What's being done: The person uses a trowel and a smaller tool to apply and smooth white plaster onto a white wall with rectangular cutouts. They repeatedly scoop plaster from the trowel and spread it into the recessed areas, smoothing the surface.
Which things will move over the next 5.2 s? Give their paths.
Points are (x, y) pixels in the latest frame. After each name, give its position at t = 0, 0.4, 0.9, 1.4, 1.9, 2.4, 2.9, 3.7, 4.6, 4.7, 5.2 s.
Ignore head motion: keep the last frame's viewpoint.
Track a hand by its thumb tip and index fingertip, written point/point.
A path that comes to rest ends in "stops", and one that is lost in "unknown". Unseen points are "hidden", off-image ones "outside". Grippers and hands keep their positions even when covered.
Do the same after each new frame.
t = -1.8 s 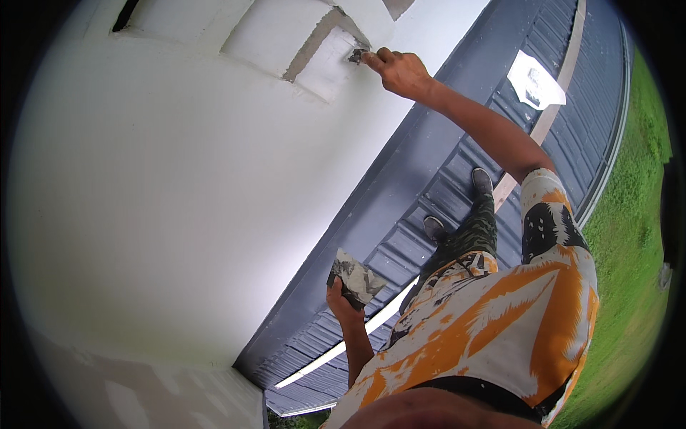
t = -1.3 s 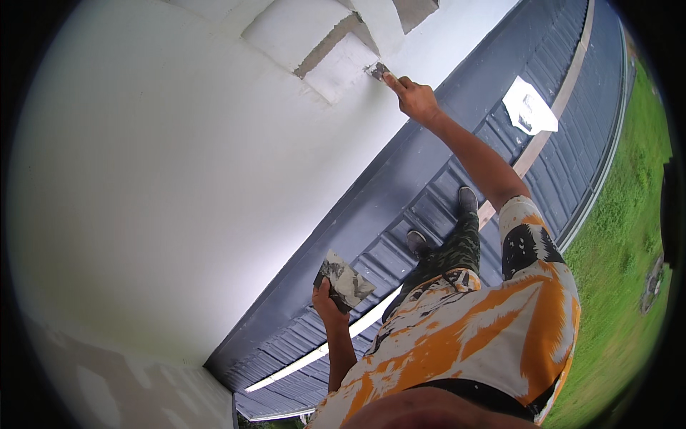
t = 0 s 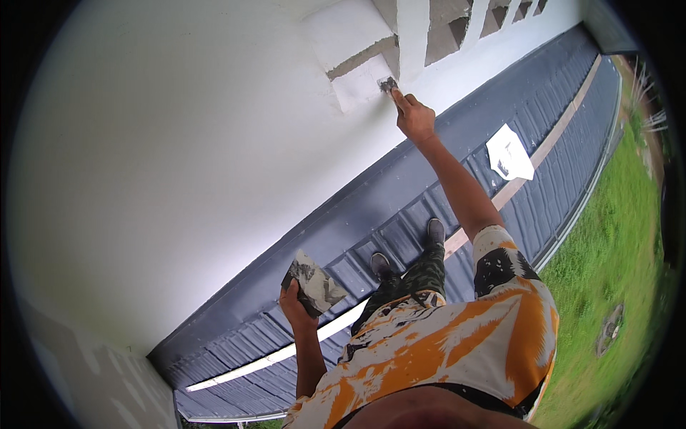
wide black-handled plastering trowel: (312, 284) (314, 285) (314, 287) (314, 287) (314, 286) (306, 290) (303, 287) (301, 291) (300, 289) (299, 290) (304, 284)
small narrow putty knife: (391, 88) (384, 68) (409, 91) (400, 90) (389, 102) (398, 91) (390, 107) (370, 106) (387, 103) (401, 98) (389, 100)
left hand: (293, 281)/(296, 271) (295, 283)/(297, 275) (295, 285)/(297, 278) (294, 285)/(297, 277) (295, 285)/(297, 276) (288, 287)/(290, 277) (285, 285)/(287, 274) (281, 289)/(284, 278) (280, 287)/(284, 275) (280, 289)/(284, 277) (286, 282)/(290, 271)
right hand: (401, 103)/(393, 90) (400, 86)/(390, 72) (410, 108)/(408, 95) (409, 108)/(402, 92) (395, 117)/(390, 101) (394, 105)/(398, 95) (390, 120)/(391, 107) (373, 119)/(373, 107) (383, 119)/(390, 107) (396, 112)/(403, 102) (378, 115)/(388, 103)

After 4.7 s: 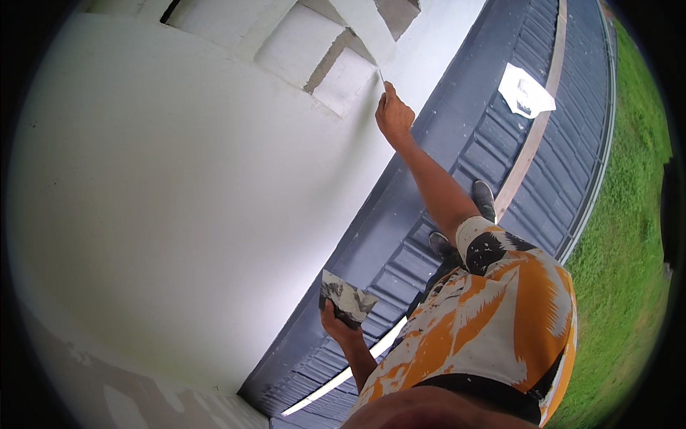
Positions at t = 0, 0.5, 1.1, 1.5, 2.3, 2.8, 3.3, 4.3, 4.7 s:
small narrow putty knife: (383, 82) (372, 89) (379, 85) (355, 104) (386, 80) (376, 89) (392, 78) (360, 102) (358, 118)
right hand: (384, 97)/(387, 85) (367, 108)/(372, 92) (381, 103)/(383, 85) (359, 119)/(356, 105) (384, 91)/(387, 80) (379, 100)/(379, 89) (391, 87)/(392, 77) (367, 112)/(363, 99) (368, 125)/(366, 114)

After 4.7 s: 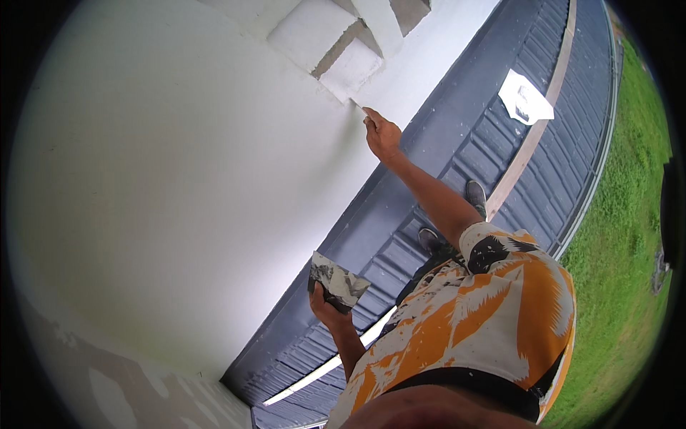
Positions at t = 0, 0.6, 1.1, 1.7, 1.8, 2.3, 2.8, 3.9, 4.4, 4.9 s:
wide black-handled plastering trowel: (337, 283) (302, 258) (300, 199) (293, 168) (288, 169) (264, 179) (319, 144) (179, 131) (63, 150) hidden
small narrow putty knife: (360, 108) (376, 193) (357, 202) (351, 168) (350, 165) (361, 108) (344, 107) (386, 82) (338, 76) (302, 79)
left hand: (317, 286)/(319, 272) (275, 256)/(275, 241) (262, 201)/(260, 185) (256, 177)/(258, 171) (253, 174)/(254, 168) (234, 192)/(229, 184) (289, 160)/(290, 142) (122, 153)/(135, 132) (34, 134)/(42, 127) unknown
right hand: (369, 116)/(368, 106) (385, 194)/(380, 196) (399, 196)/(361, 204) (394, 151)/(365, 162) (391, 147)/(361, 160) (377, 96)/(374, 99) (370, 108)/(343, 104) (399, 75)/(397, 80) (346, 72)/(354, 74) (311, 75)/(308, 77)

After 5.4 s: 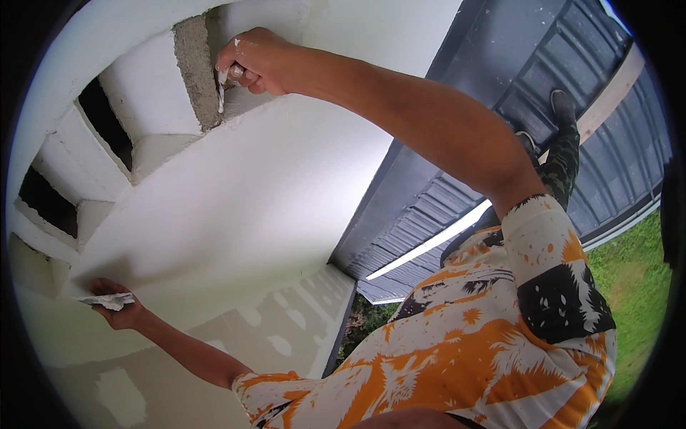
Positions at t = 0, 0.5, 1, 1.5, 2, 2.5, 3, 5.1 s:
wide black-handled plastering trowel: (107, 301) (103, 303) (104, 299) (101, 298) (99, 303) (101, 298) (106, 290) (105, 240)
small narrow putty knife: (222, 86) (230, 96) (226, 93) (233, 71) (248, 65) (249, 63) (255, 72) (245, 54)
left hand: (94, 308)/(92, 289) (91, 309)/(88, 291) (93, 308)/(88, 290) (90, 307)/(85, 287) (88, 311)/(82, 290) (88, 308)/(82, 287) (92, 303)/(87, 280) (83, 276)/(81, 255)
right hand: (228, 63)/(212, 69) (238, 86)/(231, 84) (230, 84)/(232, 81) (240, 54)/(247, 58) (264, 57)/(257, 60) (269, 71)/(272, 72) (269, 89)/(263, 94) (281, 68)/(261, 54)

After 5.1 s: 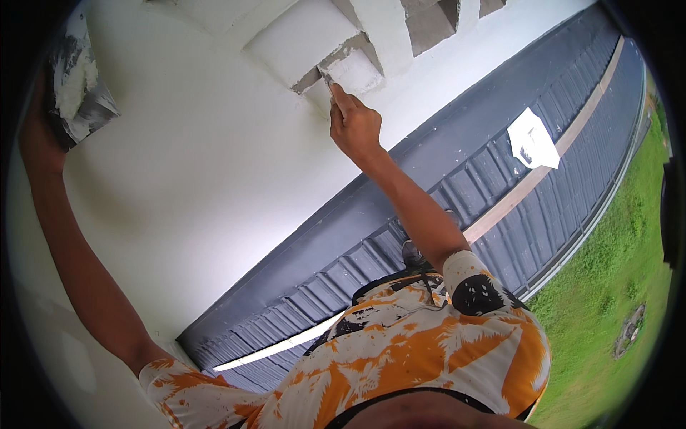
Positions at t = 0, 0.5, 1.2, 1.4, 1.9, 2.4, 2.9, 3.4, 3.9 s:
wide black-handled plastering trowel: (77, 84) (59, 110) (55, 116) (49, 124) (49, 117) (50, 110) (58, 95) (62, 88) (53, 97)
small narrow putty knife: (327, 77) (344, 75) (312, 90) (340, 78) (338, 84) (334, 110) (320, 86) (343, 101) (345, 93)
right hand: (336, 102)/(335, 85) (357, 79)/(349, 82) (332, 84)/(328, 89) (357, 78)/(354, 83) (355, 87)/(348, 89) (349, 110)/(336, 107) (340, 78)/(337, 77) (352, 106)/(344, 100) (355, 99)/(350, 103)

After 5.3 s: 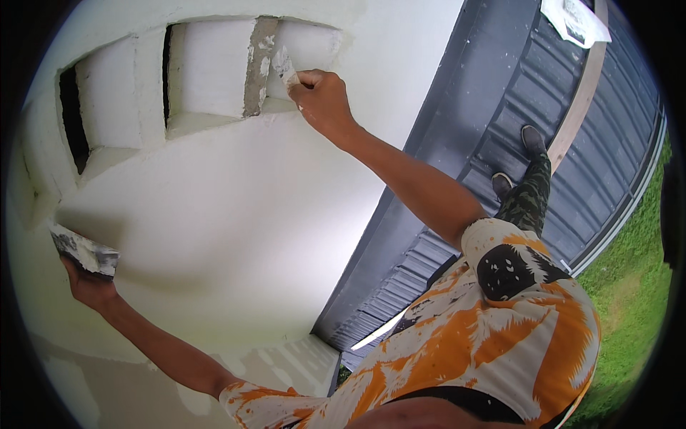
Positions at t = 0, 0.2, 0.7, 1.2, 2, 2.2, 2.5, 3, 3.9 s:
wide black-handled plastering trowel: (86, 252) (87, 252) (90, 243) (87, 257) (183, 181) (263, 138) (241, 136) (232, 139) (247, 103)
small narrow putty knife: (287, 71) (287, 91) (289, 81) (288, 52) (271, 35) (190, 106) (267, 39) (210, 100) (310, 1)
left hand: (63, 254)/(66, 236) (64, 256)/(68, 236) (66, 250)/(70, 234) (66, 258)/(69, 241) (147, 192)/(160, 161) (222, 149)/(238, 121) (200, 154)/(206, 132) (192, 144)/(196, 132) (212, 140)/(217, 126)
right hand: (295, 97)/(303, 108) (299, 103)/(309, 116) (306, 74)/(317, 74) (305, 46)/(310, 52) (307, 24)/(281, 28) (238, 120)/(190, 95) (341, 1)/(231, 37) (250, 46)/(205, 103) outside

